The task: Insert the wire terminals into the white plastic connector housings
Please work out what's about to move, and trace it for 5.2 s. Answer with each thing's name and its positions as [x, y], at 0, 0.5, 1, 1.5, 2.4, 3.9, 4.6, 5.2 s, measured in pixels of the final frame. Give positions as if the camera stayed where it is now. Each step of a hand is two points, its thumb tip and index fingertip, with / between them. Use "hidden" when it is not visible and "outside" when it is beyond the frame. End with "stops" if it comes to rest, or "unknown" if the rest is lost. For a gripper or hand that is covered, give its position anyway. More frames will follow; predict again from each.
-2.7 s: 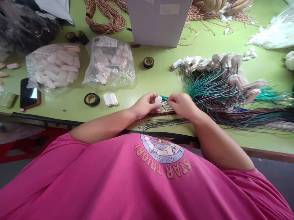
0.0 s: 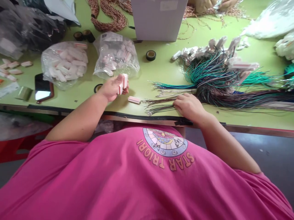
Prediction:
white plastic connector housing: [134, 100] [134, 100] [136, 96] [159, 85] [158, 91] [157, 91] [156, 91] [155, 94]
white plastic connector housing: [125, 81] [124, 84] [132, 91] [152, 84] [152, 85] stops
white plastic connector housing: [120, 88] [120, 85] [128, 92] [146, 92] [147, 94] [148, 96] [146, 96] [145, 97]
left hand: [125, 75]/[127, 84] [130, 91]/[127, 89] [137, 97]/[136, 95] [158, 87]/[159, 89] [159, 91]/[159, 87] [160, 91]/[158, 88] [157, 91]/[157, 86] [157, 92]/[158, 88]
right hand: [176, 104]/[176, 107] [176, 103]/[175, 106] [178, 103]/[174, 104] [164, 91]/[162, 93] [161, 94]/[159, 96] [162, 95]/[161, 99] [172, 98]/[171, 102] [179, 89]/[179, 94]

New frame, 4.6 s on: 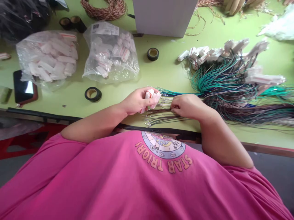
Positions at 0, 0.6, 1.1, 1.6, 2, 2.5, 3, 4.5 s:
white plastic connector housing: [156, 100] [155, 102] [158, 100] [158, 100] [159, 103] [158, 104] [166, 96] [166, 98]
white plastic connector housing: [150, 95] [151, 96] [152, 94] [152, 95] [153, 96] [154, 97] [160, 89] [160, 92]
white plastic connector housing: [144, 108] [144, 108] [146, 109] [145, 109] [147, 111] [146, 111] [153, 104] [155, 108]
left hand: [158, 101]/[158, 94] [158, 103]/[159, 96] [160, 100]/[161, 93] [160, 103]/[160, 97] [161, 105]/[160, 101] [161, 106]/[161, 100] [170, 97]/[169, 91] [169, 101]/[167, 94]
right hand: [175, 108]/[173, 111] [182, 99]/[182, 104] [168, 102]/[165, 104] [169, 103]/[166, 107] [165, 105]/[164, 109] [176, 99]/[173, 101] [178, 95]/[174, 97] [172, 99]/[172, 105]

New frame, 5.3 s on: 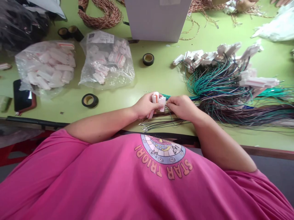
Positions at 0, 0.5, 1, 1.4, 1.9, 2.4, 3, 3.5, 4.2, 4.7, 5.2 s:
white plastic connector housing: [162, 104] [163, 108] [163, 110] [163, 108] [163, 100] [163, 101] [162, 101] [162, 101] [162, 103] stops
white plastic connector housing: [151, 113] [153, 106] [154, 106] [154, 105] [151, 109] [150, 110] stops
left hand: [164, 106]/[163, 100] [164, 111]/[161, 105] [165, 112]/[162, 106] [165, 110]/[163, 104] [165, 102]/[166, 97] [165, 102]/[164, 98] [166, 100]/[162, 99] [165, 102]/[160, 100] [164, 105]/[162, 100] [164, 105]/[165, 99] [164, 106]/[165, 98]
right hand: [168, 105]/[167, 109] [171, 99]/[170, 102] [174, 96]/[173, 98] [178, 96]/[173, 97] [174, 98]/[169, 100] [175, 99]/[175, 104] [176, 100]/[174, 101] [171, 102]/[169, 104] [167, 103]/[165, 107] [174, 95]/[171, 96] [174, 98]/[170, 98]

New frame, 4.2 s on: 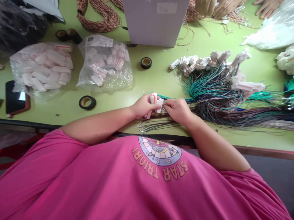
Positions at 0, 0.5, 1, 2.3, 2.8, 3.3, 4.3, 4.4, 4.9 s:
white plastic connector housing: [159, 105] [159, 106] [160, 106] [160, 105] [160, 102] [246, 88] hidden hidden hidden
white plastic connector housing: [154, 98] [154, 99] [154, 99] [155, 99] [154, 96] [151, 96] [151, 104] [152, 106] [150, 107]
white plastic connector housing: [148, 113] [148, 114] [148, 114] [148, 114] [148, 112] [147, 110] [136, 116] [136, 118] [135, 119]
left hand: [162, 107]/[160, 102] [162, 107]/[162, 101] [162, 108]/[163, 100] [162, 107]/[161, 101] [162, 103]/[162, 97] [159, 98]/[158, 98] [150, 113]/[157, 98] [150, 114]/[157, 101] [151, 110]/[157, 98]
right hand: [164, 105]/[163, 109] [171, 98]/[168, 99] [171, 100]/[168, 100] [167, 103]/[164, 107] [166, 107]/[168, 107] [242, 92]/[238, 100] [166, 125]/[164, 127] [166, 127]/[161, 127] [160, 111]/[157, 113]

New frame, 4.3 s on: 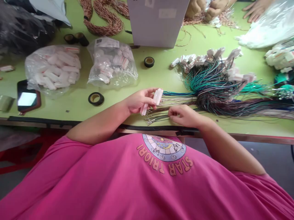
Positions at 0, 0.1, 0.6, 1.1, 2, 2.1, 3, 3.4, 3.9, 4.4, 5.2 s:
white plastic connector housing: [158, 97] [158, 98] [157, 100] [157, 101] [155, 101] [155, 101] [156, 103] [156, 102] [157, 103] [157, 104] [154, 105]
left hand: [158, 104]/[162, 92] [157, 105]/[162, 95] [158, 102]/[162, 93] [159, 103]/[161, 96] [156, 106]/[158, 97] [156, 106]/[158, 96] [159, 107]/[160, 99] [159, 104]/[160, 97] [161, 105]/[159, 101] [161, 106]/[160, 101] [156, 109]/[157, 102]
right hand: [172, 117]/[170, 119] [171, 118]/[167, 118] [166, 103]/[162, 105] [166, 105]/[166, 110] [164, 109]/[164, 112] [164, 109]/[164, 112] [166, 105]/[162, 108] [166, 103]/[164, 105] [164, 108]/[164, 112] [163, 107]/[162, 112] [170, 101]/[168, 104]

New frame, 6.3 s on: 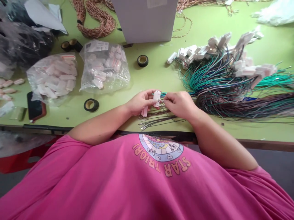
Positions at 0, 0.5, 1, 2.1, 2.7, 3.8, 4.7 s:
right hand: [165, 100]/[164, 104] [163, 101]/[163, 105] [164, 100]/[164, 103] [166, 97]/[163, 99] [170, 101]/[168, 105] [171, 94]/[170, 96] [168, 101]/[166, 104]

